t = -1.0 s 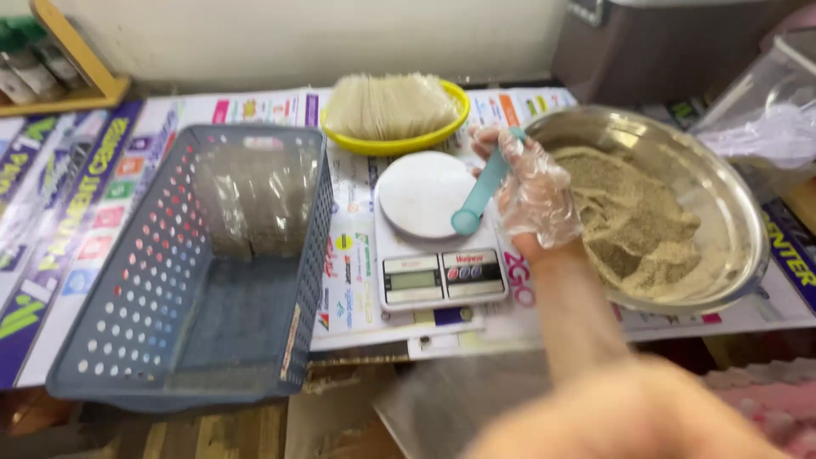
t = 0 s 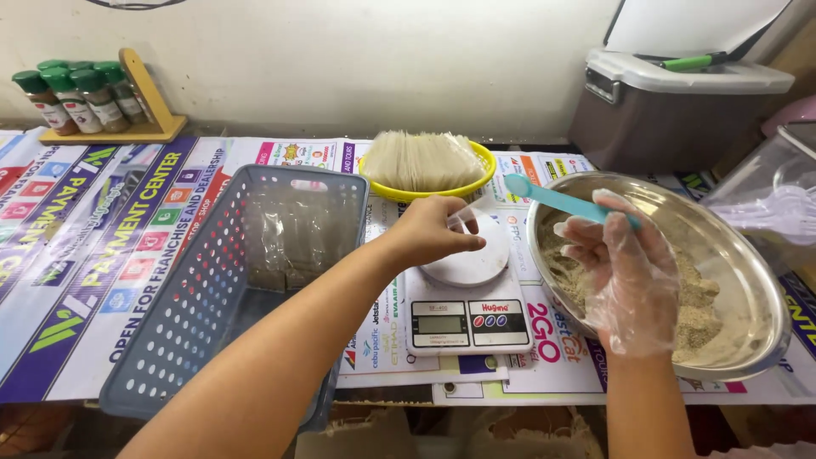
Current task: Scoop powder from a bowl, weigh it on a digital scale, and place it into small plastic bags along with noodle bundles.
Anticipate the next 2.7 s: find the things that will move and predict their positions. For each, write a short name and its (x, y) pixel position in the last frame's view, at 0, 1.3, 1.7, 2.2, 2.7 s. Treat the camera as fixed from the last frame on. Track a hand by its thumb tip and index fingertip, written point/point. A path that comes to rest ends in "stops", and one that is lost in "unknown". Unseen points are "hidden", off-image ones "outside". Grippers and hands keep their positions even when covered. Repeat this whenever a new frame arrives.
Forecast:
teal measuring spoon: (567, 204) (534, 242) (656, 219) (595, 256) (617, 240)
small clear plastic bag: (472, 217) (470, 261) (478, 217) (471, 221) (471, 220)
left hand: (486, 242)/(474, 233) (510, 243)/(513, 264) (501, 222)/(492, 219) (498, 225)/(484, 219) (490, 236)/(483, 215)
right hand: (615, 223)/(599, 199) (583, 230)/(563, 219) (677, 211)/(675, 200) (609, 247)/(597, 240) (665, 239)/(651, 231)

